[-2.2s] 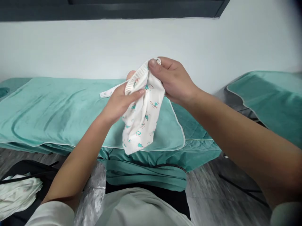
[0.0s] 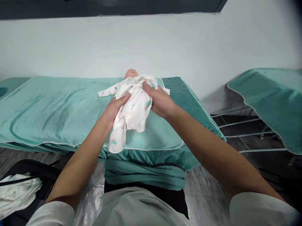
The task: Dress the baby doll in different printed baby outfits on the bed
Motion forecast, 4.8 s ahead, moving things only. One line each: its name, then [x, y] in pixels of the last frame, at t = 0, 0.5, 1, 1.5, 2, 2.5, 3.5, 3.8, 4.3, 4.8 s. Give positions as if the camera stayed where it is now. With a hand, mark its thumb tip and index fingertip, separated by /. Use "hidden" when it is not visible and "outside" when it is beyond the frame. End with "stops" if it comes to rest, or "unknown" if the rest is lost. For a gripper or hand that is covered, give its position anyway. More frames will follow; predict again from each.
white printed baby pants: [134, 108] [135, 112] [139, 131] [139, 127] [138, 115] [143, 109] [134, 107] [132, 107] [135, 107] [136, 109]
left hand: [132, 92]/[137, 93] [133, 93]/[139, 96] [140, 120]/[139, 119] [145, 120]/[146, 116] [140, 110]/[139, 106] [141, 107]/[140, 104] [133, 100]/[131, 99] [128, 97]/[125, 100] [133, 103]/[131, 100] [132, 103]/[128, 105]
right hand: [139, 85]/[135, 92] [142, 95]/[137, 98] unknown

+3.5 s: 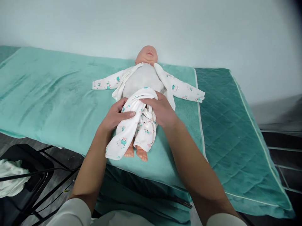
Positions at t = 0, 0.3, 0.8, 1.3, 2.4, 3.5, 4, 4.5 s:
white printed baby pants: [136, 122] [132, 124] [138, 122] [136, 131] [141, 159] hidden [132, 141] [125, 148]
left hand: [136, 112]/[133, 105] [128, 105]/[124, 104] [135, 116]/[134, 104] [132, 120]/[126, 117] [129, 180]/[128, 177] unknown
right hand: [138, 98]/[136, 96] [130, 116]/[127, 105] [135, 101]/[135, 96] [132, 119]/[130, 111] [138, 137]/[137, 134] unknown

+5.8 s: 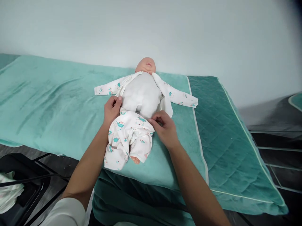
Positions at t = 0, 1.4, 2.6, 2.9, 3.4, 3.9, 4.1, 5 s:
white printed baby pants: [130, 135] [130, 135] [129, 141] [133, 132] [134, 124] [134, 124] [136, 123] [136, 117]
baby doll: [142, 94] [142, 94] [142, 94] [142, 94] [142, 94] [142, 94] [142, 94] [142, 85]
white printed baby shirt: [120, 87] [117, 88] [116, 82] stops
left hand: [121, 97]/[120, 104] [114, 94]/[114, 93] [119, 123]/[123, 125] [127, 108]/[125, 107] [121, 97]/[119, 97] [120, 98]/[122, 94] [120, 98]/[122, 96] [126, 86]/[120, 89]
right hand: [149, 119]/[152, 122] [169, 105]/[168, 106] [148, 119]/[149, 120] [153, 109]/[156, 111] [154, 89]/[157, 94] [156, 105]/[159, 99] [159, 100]/[164, 95] [156, 94]/[159, 95]

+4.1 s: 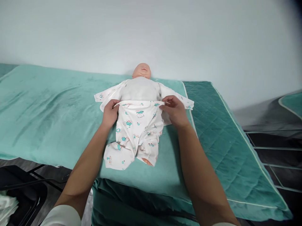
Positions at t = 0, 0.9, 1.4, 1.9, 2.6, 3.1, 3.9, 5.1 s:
left hand: [119, 106]/[120, 103] [124, 94]/[118, 97] [121, 112]/[116, 108] [128, 161]/[132, 152] [127, 140]/[129, 140] [131, 138]/[128, 138] [128, 138]/[126, 141] [119, 132]/[118, 139]
right hand: [158, 107]/[162, 102] [154, 101]/[157, 102] [154, 104]/[157, 104] [154, 105]/[156, 104] [152, 109]/[158, 111] stops

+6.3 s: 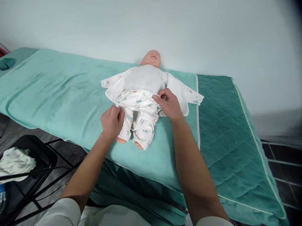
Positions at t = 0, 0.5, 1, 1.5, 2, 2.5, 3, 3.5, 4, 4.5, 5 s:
left hand: [121, 109]/[118, 117] [114, 146]/[114, 136] [122, 139]/[126, 130] [114, 131]/[122, 125] [131, 86]/[130, 87] [131, 79]/[127, 82] [130, 83]/[128, 86] [129, 95]/[130, 90] [131, 92]/[130, 88] [132, 88]/[131, 87] [133, 96]/[136, 92]
right hand: [152, 95]/[159, 99] [152, 96]/[159, 99] [152, 96]/[159, 99] [152, 96]/[159, 99] [155, 87]/[160, 92] [160, 80]/[164, 87] [154, 98]/[160, 97] [154, 98]/[158, 93] [153, 93]/[159, 92] [157, 94]/[159, 90] [151, 97]/[156, 92]

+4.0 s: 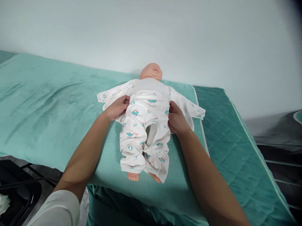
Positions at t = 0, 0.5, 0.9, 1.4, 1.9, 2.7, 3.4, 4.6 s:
left hand: [134, 107]/[132, 103] [134, 103]/[133, 101] [137, 112]/[140, 107] [141, 111]/[142, 102] unknown
right hand: [159, 110]/[165, 107] [164, 110]/[164, 105] [157, 114]/[161, 107] [160, 107]/[158, 104] [157, 107]/[158, 101] [161, 105]/[162, 99] [160, 109]/[160, 105] [161, 106]/[162, 105]

